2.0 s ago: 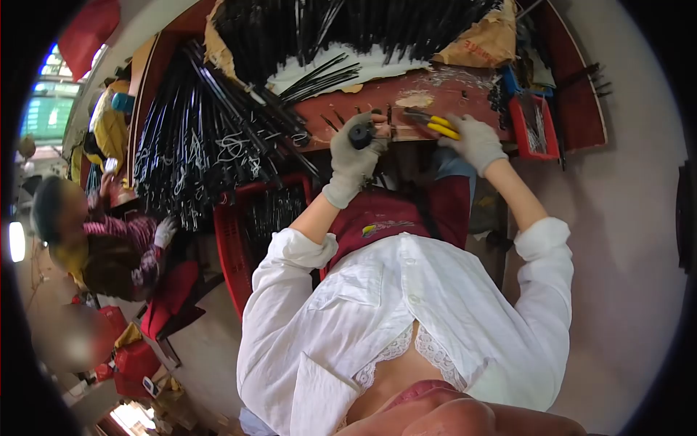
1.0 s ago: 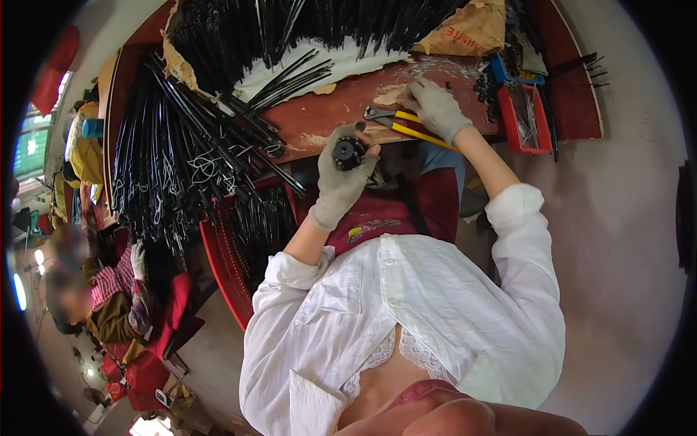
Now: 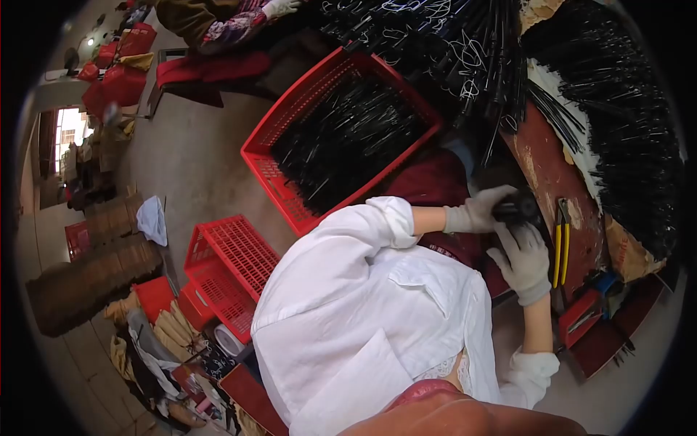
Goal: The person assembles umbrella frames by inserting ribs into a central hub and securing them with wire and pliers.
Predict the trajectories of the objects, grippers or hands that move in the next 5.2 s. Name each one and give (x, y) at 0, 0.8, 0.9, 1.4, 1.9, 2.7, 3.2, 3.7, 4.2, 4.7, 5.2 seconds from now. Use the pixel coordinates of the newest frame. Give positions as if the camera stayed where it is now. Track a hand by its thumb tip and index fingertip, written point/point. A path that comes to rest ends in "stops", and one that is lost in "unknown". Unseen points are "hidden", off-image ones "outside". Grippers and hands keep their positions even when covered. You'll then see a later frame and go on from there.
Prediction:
folded black umbrella frame: (516, 209) (511, 215) (508, 215) (494, 218) (379, 172) hidden hidden hidden hidden hidden hidden
bundle of black umbrella ribs: hidden hidden hidden hidden hidden hidden (604, 94) (607, 153) (595, 144) (597, 171) (576, 239)
left hand: (513, 225)/(523, 191) (510, 227)/(520, 197) (505, 230)/(517, 202) (489, 233)/(503, 207) (369, 160)/(369, 156) (581, 116)/(580, 103) (597, 106)/(598, 101) (594, 168)/(603, 166) (586, 158)/(592, 159) (586, 181)/(591, 182) (557, 247)/(559, 257)
right hand: (493, 247)/(503, 223) (517, 234)/(520, 185) (508, 236)/(512, 192) (502, 236)/(513, 195) (594, 175)/(596, 169) (589, 161)/(595, 148) (616, 179)/(622, 168) (593, 207)/(599, 195) (620, 176)/(616, 183) (576, 225)/(585, 217) (592, 233)/(580, 229)

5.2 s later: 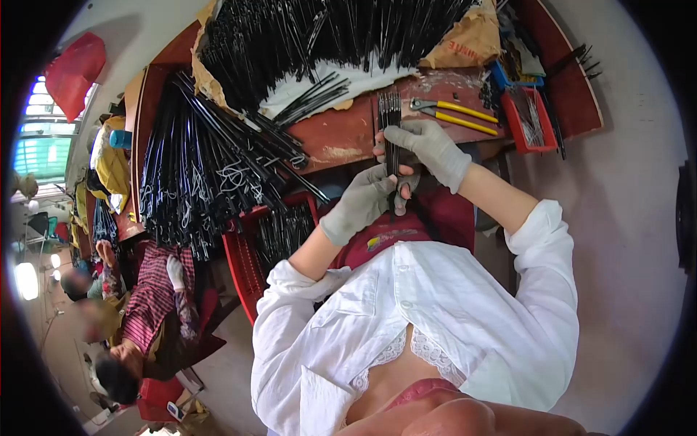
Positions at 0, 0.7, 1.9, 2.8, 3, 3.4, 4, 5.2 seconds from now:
bundle of black umbrella ribs: (392, 150) (394, 164) (398, 145) (405, 152) (403, 149) (395, 152) (396, 149) (412, 160)
thin metal wire: hidden hidden (434, 124) (408, 125) (404, 123) (392, 127) (389, 124) (426, 147)
left hand: (393, 176)/(407, 173) (395, 118)/(400, 108) (397, 132)/(402, 123) (404, 132)/(406, 120) (399, 132)/(405, 120) (390, 137)/(396, 124) (387, 132)/(395, 117) (418, 163)/(424, 142)
right hand: (386, 131)/(384, 141) (399, 239)/(394, 232) (459, 131)/(454, 117) (425, 128)/(412, 119) (423, 131)/(411, 120) (414, 132)/(399, 122) (415, 131)/(397, 118) (459, 139)/(457, 123)

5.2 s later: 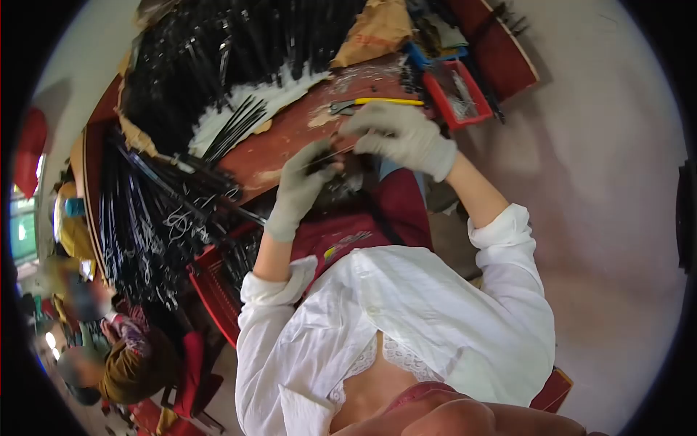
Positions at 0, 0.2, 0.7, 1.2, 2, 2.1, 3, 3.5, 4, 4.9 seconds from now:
bundle of black umbrella ribs: (330, 169) (336, 201) (335, 203) (334, 204) (337, 203) (336, 202) (330, 210) (285, 186) (297, 121) (299, 133)
thin metal wire: (334, 154) (349, 238) (347, 241) (345, 243) (355, 243) (354, 243) (342, 248) hidden hidden hidden
thin metal wire: hidden hidden (378, 123) (331, 157) (318, 164) (318, 163) (313, 168) hidden hidden hidden
left hand: (337, 170)/(339, 147) (340, 193)/(343, 173) (329, 201)/(344, 185) (333, 203)/(344, 187) (335, 205)/(347, 189) (334, 205)/(346, 188) (329, 210)/(341, 193) (307, 181)/(301, 164) (229, 208)/(210, 200) (153, 231)/(167, 208)
right hand: (367, 136)/(363, 120) (447, 82)/(448, 79) (389, 125)/(379, 118) (349, 149)/(340, 145) (326, 152)/(324, 147) (327, 150)/(322, 145) (360, 238)/(359, 229) (331, 207)/(326, 203) (290, 105)/(283, 100) (289, 135)/(284, 125)

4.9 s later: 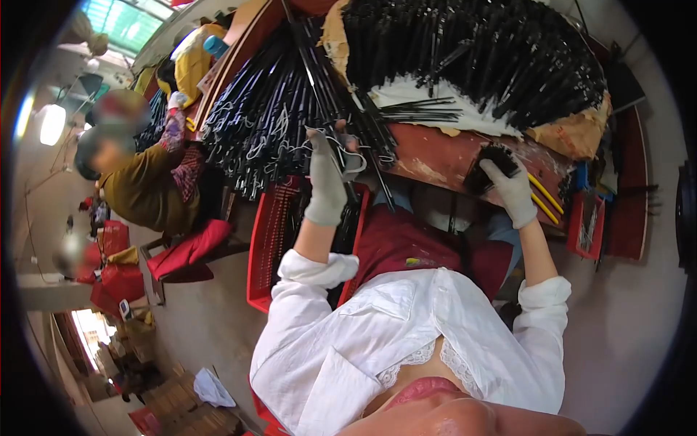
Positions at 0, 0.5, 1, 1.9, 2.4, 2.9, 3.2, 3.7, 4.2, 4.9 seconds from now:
bundle of black umbrella ribs: (490, 167) (491, 166) (488, 163) (491, 166) (500, 167) (491, 164) (494, 165) (477, 154) (476, 160) (458, 158)
black umbrella shaft with hub: (323, 104) (466, 93) (491, 95) (496, 105) (509, 115) (496, 101) (503, 105) (474, 81) (467, 81) (432, 74)
left hand: (317, 130)/(345, 124) (467, 115)/(466, 94) (484, 137)/(488, 113) (479, 142)/(495, 133) (482, 130)/(493, 126) (508, 179)/(496, 140) (509, 186)/(509, 152) (502, 164)/(495, 140) (486, 160)/(495, 129) (466, 159)/(470, 142)
right hand: (484, 162)/(483, 151) (486, 164)/(485, 150) (484, 160)/(484, 146) (487, 167)/(492, 156) (495, 174)/(496, 159) (494, 181)/(503, 173) (497, 180)/(503, 175) (455, 172)/(473, 147) (496, 154)/(498, 143) (532, 196)/(538, 184)

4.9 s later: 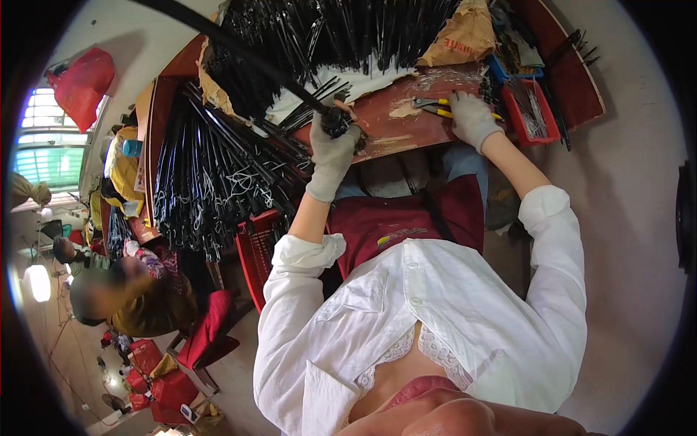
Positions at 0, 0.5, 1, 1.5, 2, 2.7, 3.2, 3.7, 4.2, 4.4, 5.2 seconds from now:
yellow-handled pliers: (448, 109) (405, 137) (405, 136) (412, 143) (426, 164) (410, 138) (420, 139) (433, 130) stops
bundle of black umbrella ribs: (345, 130) (346, 126) (343, 128) (352, 131) (354, 131) (356, 127) (361, 130) (370, 140) (444, 122) (387, 155) (357, 150)
black umbrella shaft with hub: (278, 76) (310, 76) (284, 78) (289, 78) (297, 75) (312, 67) (311, 75) (247, 200) (439, 131) (391, 150) (357, 142)
left hand: (355, 126)/(346, 109) (359, 128)/(352, 109) (366, 129)/(355, 112) (373, 134)/(363, 114) (376, 134)/(368, 115) (373, 136)/(365, 112) (376, 139)/(373, 116) (347, 148)/(315, 136) (403, 177)/(387, 143) (386, 159)/(376, 131) (357, 155)/(342, 134)
right hand: (455, 117)/(455, 103) (404, 151)/(399, 125) (438, 151)/(421, 101) (434, 142)/(424, 108) (427, 189)/(409, 172) (413, 153)/(405, 118) (422, 159)/(434, 142) (406, 150)/(388, 158) (430, 145)/(431, 121) (393, 172)/(394, 149) (383, 172)/(376, 141)

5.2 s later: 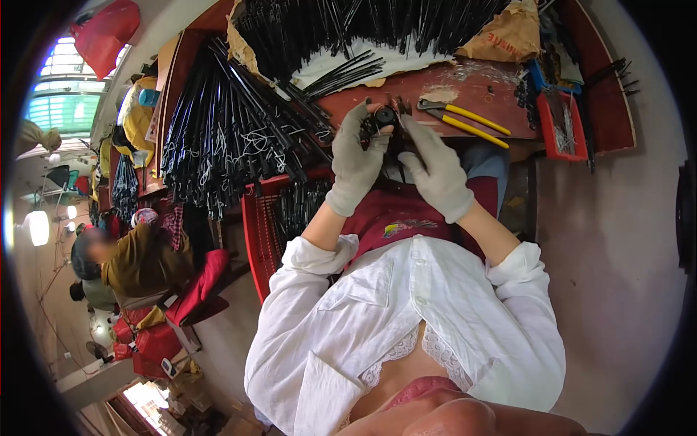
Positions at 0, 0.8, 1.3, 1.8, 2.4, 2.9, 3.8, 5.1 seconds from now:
bundle of black umbrella ribs: (383, 126) (383, 150) (375, 155) (379, 166) (391, 177) (398, 191) (389, 166) (383, 166)
black umbrella shaft with hub: (384, 118) (369, 139) (362, 142) (369, 152) (387, 169) (390, 189) (382, 156) (374, 158)
left hand: (382, 132)/(370, 107) (368, 148)/(369, 120) (375, 150)/(358, 127) (388, 167)/(378, 144) (405, 172)/(388, 148) (390, 211)/(394, 156) (403, 167)/(385, 144) (384, 160)/(377, 144)
right hand: (407, 154)/(405, 120) (403, 159)/(389, 122) (395, 160)/(377, 125) (404, 171)/(388, 131) (404, 181)/(403, 143) (427, 187)/(417, 174) (394, 171)/(403, 168) (388, 170)/(391, 172)

